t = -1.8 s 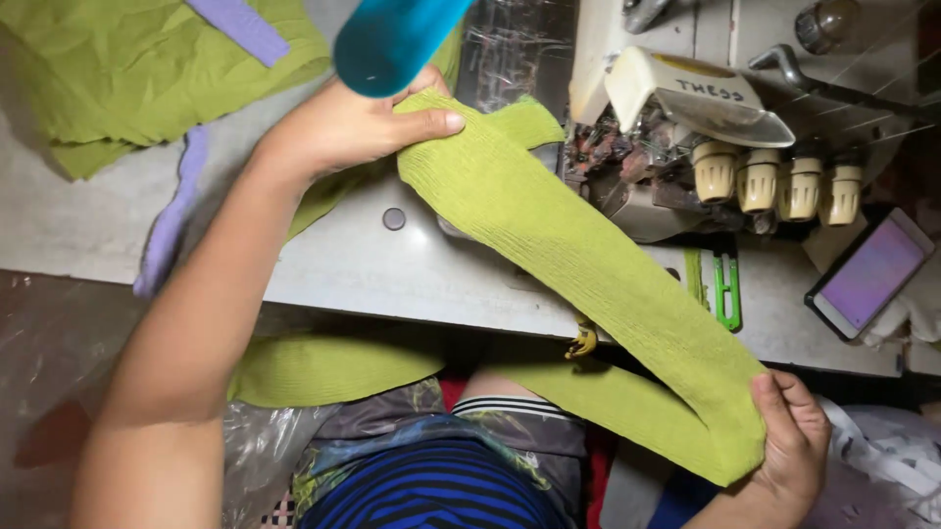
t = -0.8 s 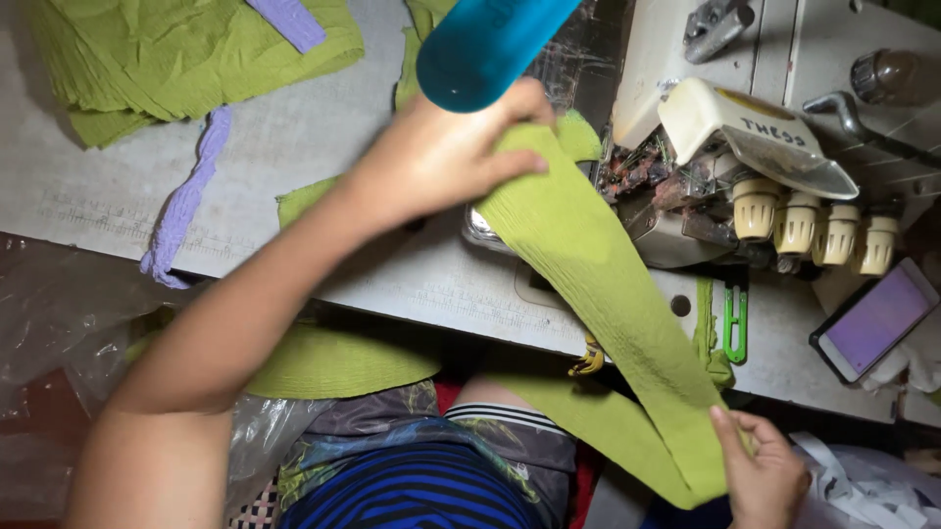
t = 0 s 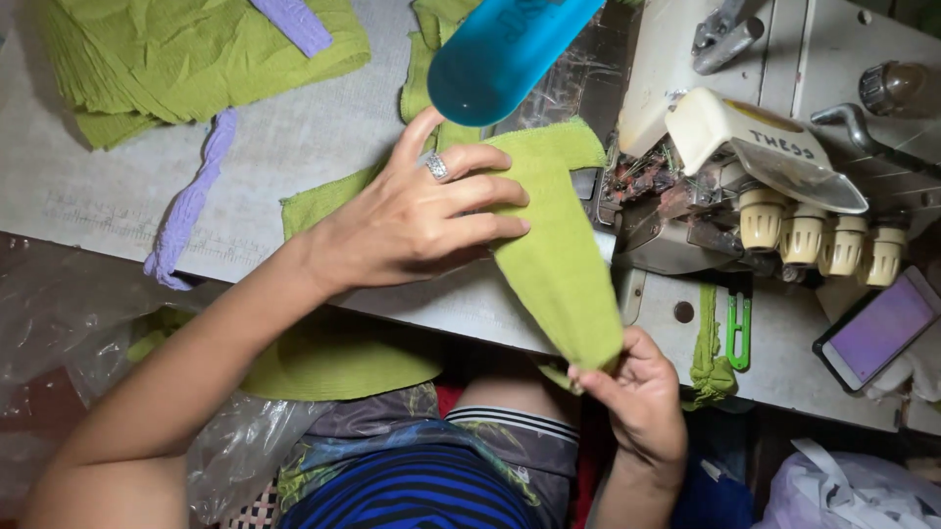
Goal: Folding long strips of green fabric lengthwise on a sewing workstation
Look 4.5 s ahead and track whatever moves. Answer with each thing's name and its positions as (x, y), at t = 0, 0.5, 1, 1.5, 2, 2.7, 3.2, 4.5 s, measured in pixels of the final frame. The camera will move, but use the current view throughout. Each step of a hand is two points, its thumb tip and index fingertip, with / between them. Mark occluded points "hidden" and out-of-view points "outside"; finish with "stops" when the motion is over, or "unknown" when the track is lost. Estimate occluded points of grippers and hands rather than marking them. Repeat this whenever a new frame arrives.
long green fabric strip: (566, 279) (571, 312) (525, 338) (516, 340) (543, 211) (604, 248) (604, 224) (547, 356)
left hand: (498, 226)/(522, 220) (534, 216)/(510, 202) (554, 226)/(522, 206) (540, 172)/(548, 192) (544, 275)/(563, 236) (578, 259)/(602, 258) (590, 241)/(604, 238) (568, 294)/(583, 244)
right hand: (576, 376)/(596, 353) (593, 390)/(605, 392) (508, 455)/(498, 449) (475, 471)/(473, 458) (462, 440)/(449, 385) (656, 269)/(613, 241) (667, 259)/(621, 231) (518, 448)/(496, 442)

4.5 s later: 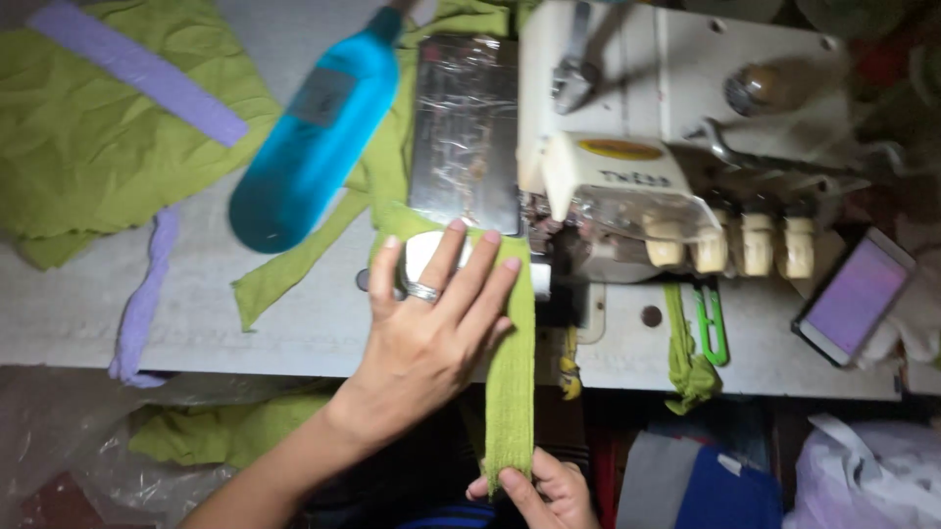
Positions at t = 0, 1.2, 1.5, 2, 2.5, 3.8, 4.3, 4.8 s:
long green fabric strip: (510, 375) (527, 284) (505, 310) (588, 448) (495, 443) (522, 498) (515, 417) (504, 356)
left hand: (511, 313)/(514, 263) (464, 400)/(445, 384) (478, 426)/(484, 444) outside outside/(505, 493) (521, 265)/(459, 287) unknown
right hand: (503, 470)/(483, 467) (454, 382)/(456, 388) (474, 436)/(479, 413) (499, 489)/(508, 469) outside outside outside outside

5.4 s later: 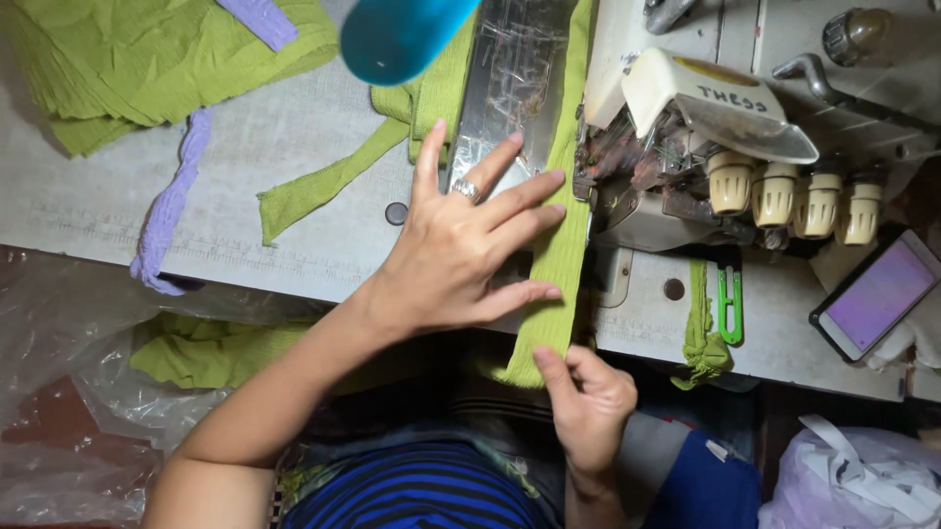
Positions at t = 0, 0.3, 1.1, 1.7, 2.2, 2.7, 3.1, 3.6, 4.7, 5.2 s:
long green fabric strip: (559, 250) (552, 215) (548, 214) (567, 242) (544, 267) (506, 346) (524, 433) (524, 437) (504, 452) (515, 480)
left hand: (567, 301)/(557, 214) (571, 243)/(561, 139) (559, 152)/(557, 28) (576, 206)/(597, 65) (460, 348)/(452, 351) (487, 450)/(473, 480) outside (506, 521)/(547, 497) outside/(526, 522) (476, 361)/(467, 351)
right hand: (541, 350)/(544, 374) (548, 283)/(540, 300) (536, 331)/(516, 339) (552, 343)/(527, 349) (486, 390)/(481, 391) (468, 496)/(472, 475) outside outside outside outside

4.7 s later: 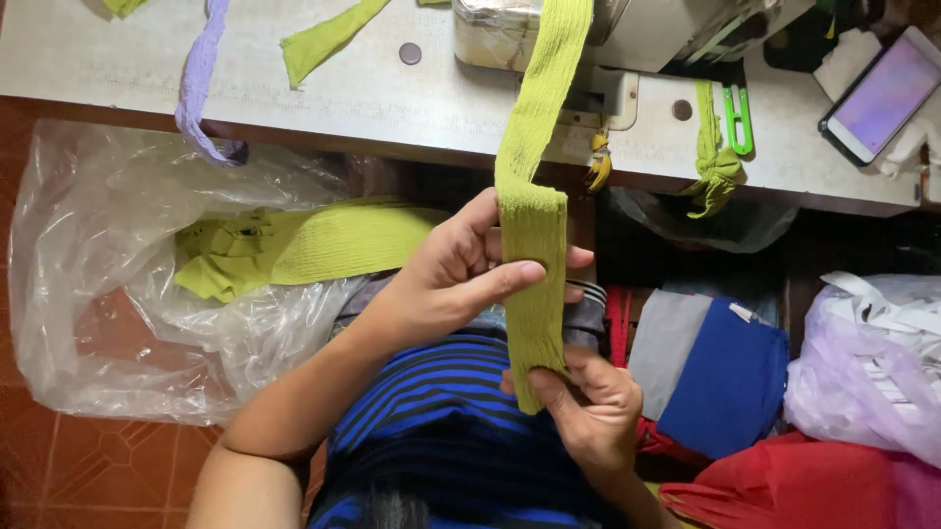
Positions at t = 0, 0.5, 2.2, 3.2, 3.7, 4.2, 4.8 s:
long green fabric strip: (529, 198) (544, 237) (568, 63) outside outside outside outside
left hand: (537, 273)/(556, 220) (494, 83)/(484, 85) outside outside outside outside (564, 1)/outside
right hand: (534, 371)/(529, 352) (532, 505)/(516, 502) (550, 178)/(557, 189) (595, 45)/(579, 92) (609, 81)/(588, 123) (613, 25)/(607, 45) outside

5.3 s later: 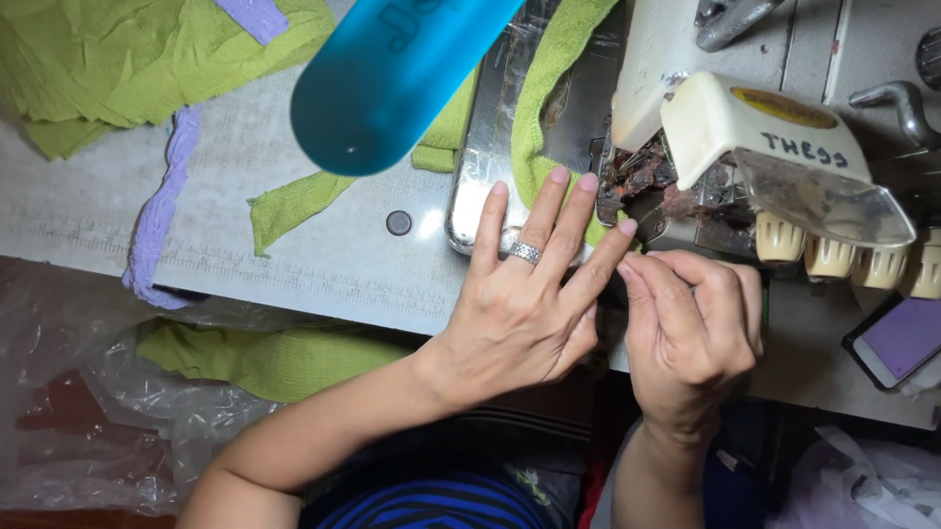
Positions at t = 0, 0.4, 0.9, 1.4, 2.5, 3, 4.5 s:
long green fabric strip: (529, 125) (525, 129) (571, 119) (556, 124) stops
long green fabric strip: hidden hidden hidden hidden (370, 461) (644, 342) (542, 323)
left hand: (590, 301)/(631, 223) (581, 295)/(637, 219) (550, 206)/(584, 144) (483, 259)/(492, 209) (245, 499)/(229, 475) (499, 230)/(469, 193) (486, 241)/(508, 246)
right hand: (628, 255)/(633, 257) (632, 240)/(635, 245) (654, 283)/(658, 291) (508, 390)/(509, 385) (547, 483)/(558, 473) (817, 507)/(815, 496) (554, 377)/(581, 324)

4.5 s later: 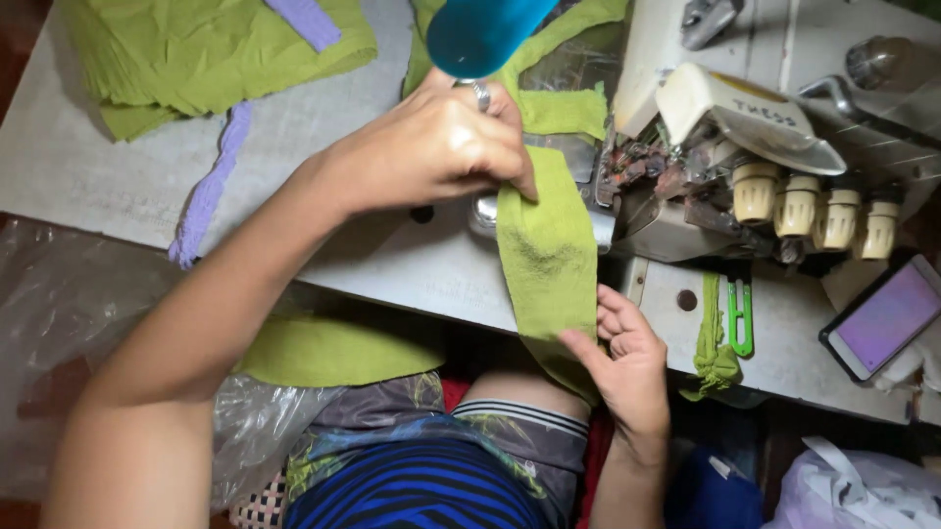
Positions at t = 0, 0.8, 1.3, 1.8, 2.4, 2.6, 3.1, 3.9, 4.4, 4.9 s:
long green fabric strip: (551, 272) (530, 314) (532, 320) (488, 391) (621, 219) (626, 195) (621, 182) (496, 289) (554, 326) (556, 321)
left hand: (508, 186)/(527, 189) (560, 186)/(539, 170) (557, 179)/(549, 155) (562, 270)/(557, 189) (573, 230)/(607, 234) (589, 203)/(608, 207) (574, 188)/(603, 185) (593, 160)/(572, 115) (583, 246)/(598, 196) (595, 237)/(616, 199)
right hand: (559, 332)/(583, 286) (518, 476)/(499, 451) (522, 464)/(503, 463) (470, 474)/(452, 461) (653, 246)/(619, 230) (661, 223)/(621, 200) (673, 231)/(646, 211) (510, 309)/(510, 291) (526, 458)/(506, 439) (505, 449)/(490, 450)

